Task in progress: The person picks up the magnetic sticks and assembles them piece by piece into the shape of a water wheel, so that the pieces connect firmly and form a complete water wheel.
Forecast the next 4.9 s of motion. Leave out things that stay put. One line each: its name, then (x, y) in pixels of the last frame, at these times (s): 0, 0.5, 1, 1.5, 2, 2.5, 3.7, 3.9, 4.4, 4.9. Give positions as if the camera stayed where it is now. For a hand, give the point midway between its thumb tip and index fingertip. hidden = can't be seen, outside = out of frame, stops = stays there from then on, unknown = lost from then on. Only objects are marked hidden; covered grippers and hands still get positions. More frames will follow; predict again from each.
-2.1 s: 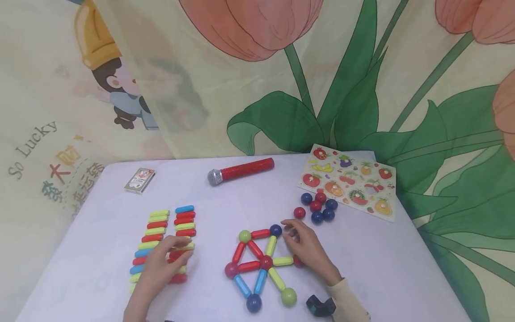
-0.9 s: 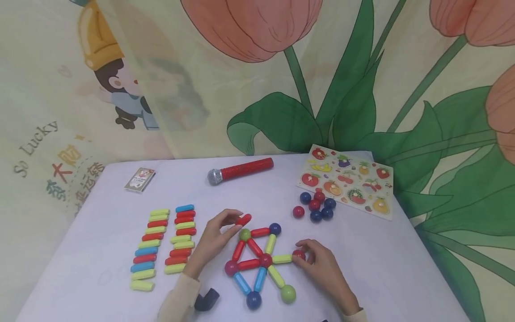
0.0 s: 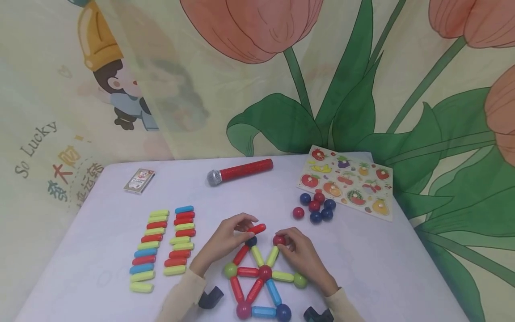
red magnetic stick: (257, 229) (265, 235) (265, 240) (264, 241) (264, 241) (264, 241) (244, 252) stops
yellow-green magnetic stick: (175, 270) (175, 270) (175, 270) (176, 270) (176, 270) (222, 236) (229, 248) (243, 236) (266, 233) (267, 237)
left hand: (256, 229) (266, 237) (264, 241) (203, 245) (181, 273) (224, 236) (235, 249) (247, 238) (270, 237) (271, 243)
right hand: (275, 242) (278, 241) (276, 241) (276, 240) (281, 239) (292, 260) (276, 241) (275, 244) (277, 245) (279, 247)

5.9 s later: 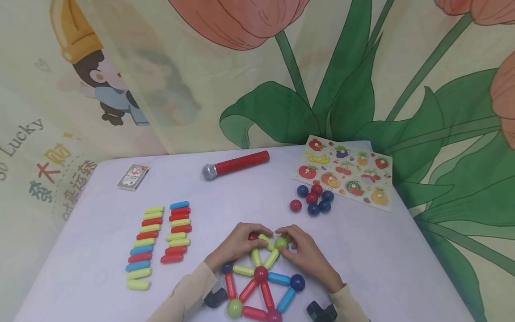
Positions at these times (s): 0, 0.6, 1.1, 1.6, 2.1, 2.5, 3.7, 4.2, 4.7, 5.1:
magnetic stick-and-ball wheel: (261, 274) (261, 274) (261, 272) (257, 272) (242, 239) (249, 240) (252, 234) stops
red magnetic stick: (239, 253) (239, 253) (234, 257) (230, 261) (213, 240) (221, 252) (227, 256) stops
yellow-green magnetic stick: (266, 241) (267, 236) (266, 241) (258, 240) (233, 213) (229, 222) stops
red magnetic stick: (171, 259) (171, 259) (171, 259) (171, 259) (171, 259) (171, 259) (246, 199) (250, 206) (250, 208) (249, 210)
left hand: (270, 240) (269, 237) (268, 244) (255, 242) (230, 217) (223, 226) (250, 201) (255, 208) (252, 211) (202, 219)
right hand: (276, 242) (275, 242) (275, 242) (279, 241) (268, 259) (277, 246) (280, 232) stops

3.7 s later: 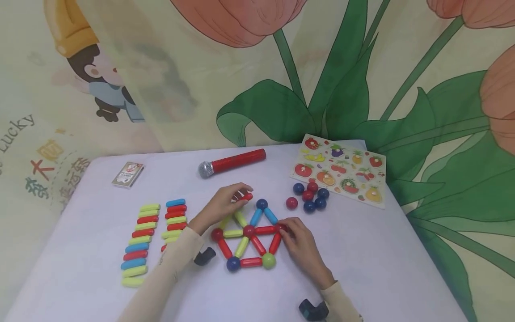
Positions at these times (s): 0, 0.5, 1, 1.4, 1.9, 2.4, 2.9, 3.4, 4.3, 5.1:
red magnetic stick: (244, 197) (247, 203) (247, 206) stops
red magnetic stick: (164, 248) (164, 248) (164, 248) (164, 248) (173, 248) (212, 226) (250, 226) (249, 228) hidden (250, 231)
red magnetic ball: (291, 203) (291, 203) (291, 203) (291, 203) (291, 203) (291, 203) (291, 203) (290, 202) (250, 225) (250, 224)
left hand: (247, 198) (251, 206) (249, 209) (199, 216) (173, 252) (213, 231) (251, 230) (251, 231) (249, 232) (181, 242)
right hand: (276, 229) (276, 229) (276, 230) (276, 230) (276, 230) (275, 230) (276, 230) (281, 209) (245, 226) (280, 216)

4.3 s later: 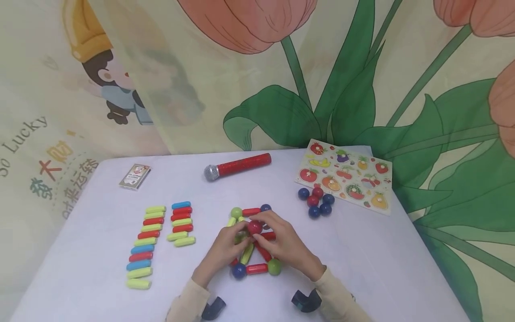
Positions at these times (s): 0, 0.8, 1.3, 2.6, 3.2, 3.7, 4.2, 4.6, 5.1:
yellow-green magnetic stick: (184, 241) (186, 242) (231, 224) (274, 222) stops
yellow-green magnetic stick: (177, 236) (177, 236) (177, 236) (177, 236) (179, 234) (203, 227) (274, 220) (296, 212) (288, 225)
left hand: (254, 235) (186, 244) (231, 227) (248, 221) (179, 237) (202, 227) (272, 224) (266, 224) (265, 224)
right hand: (250, 229) (285, 220) (268, 221) (283, 212) (313, 210) (306, 211) (276, 219) (295, 210) (283, 221)

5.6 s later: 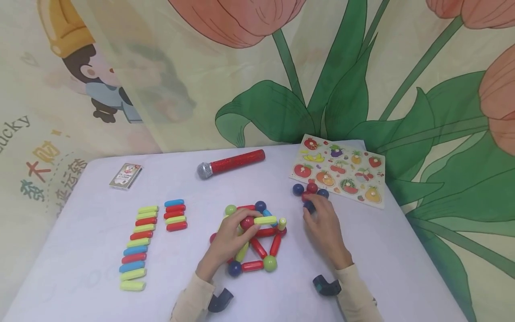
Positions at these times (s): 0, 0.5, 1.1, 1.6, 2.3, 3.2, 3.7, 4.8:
red magnetic stick: (225, 254) (225, 254) (225, 254) (225, 254) (225, 254) (225, 254) (255, 260) (254, 260)
yellow-green magnetic stick: (224, 224) (224, 224) (224, 224) (224, 224) (224, 224) (224, 224) (226, 239) (229, 245)
red magnetic stick: (245, 207) (245, 207) (245, 207) (245, 207) (245, 207) (245, 207) (229, 218) (229, 217)
yellow-green magnetic stick: (266, 220) (266, 220) (265, 220) (265, 219) (265, 219) (265, 219) (260, 202) (260, 201)
yellow-green magnetic stick: (282, 224) (282, 224) (282, 224) (282, 224) (282, 224) (282, 224) (267, 198) (267, 198)
dark blue magnetic ball: (309, 207) (296, 208) (283, 218) (283, 218) (283, 218) (283, 218) (267, 189) (267, 189)
red magnetic stick: (176, 226) (176, 226) (176, 226) (176, 226) (177, 226) (223, 226) (240, 252) (269, 218)
left hand: (260, 223) (260, 223) (260, 222) (190, 213) (176, 225) (220, 227) (236, 252) (208, 218)
right hand: (303, 205) (293, 209) (280, 214) (292, 215) (292, 227) (261, 261) (280, 229) (271, 218)

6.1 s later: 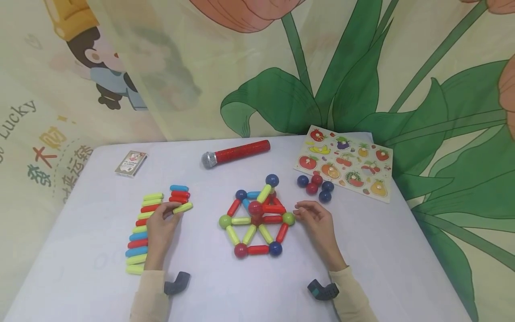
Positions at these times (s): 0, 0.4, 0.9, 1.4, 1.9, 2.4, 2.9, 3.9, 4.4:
yellow-green magnetic stick: (183, 208) (197, 200) (278, 207) (293, 214) stops
dark blue magnetic ball: (325, 197) (325, 197) (325, 197) (325, 197) (325, 197) (318, 202) (291, 209) stops
left hand: (178, 208) (192, 200) (270, 209) (242, 202) (263, 211) (269, 213) (269, 211) (269, 211) (202, 188)
right hand: (297, 207) (302, 202) (283, 206) (291, 209) (296, 203) (313, 203) (288, 208) (285, 207) (300, 209)

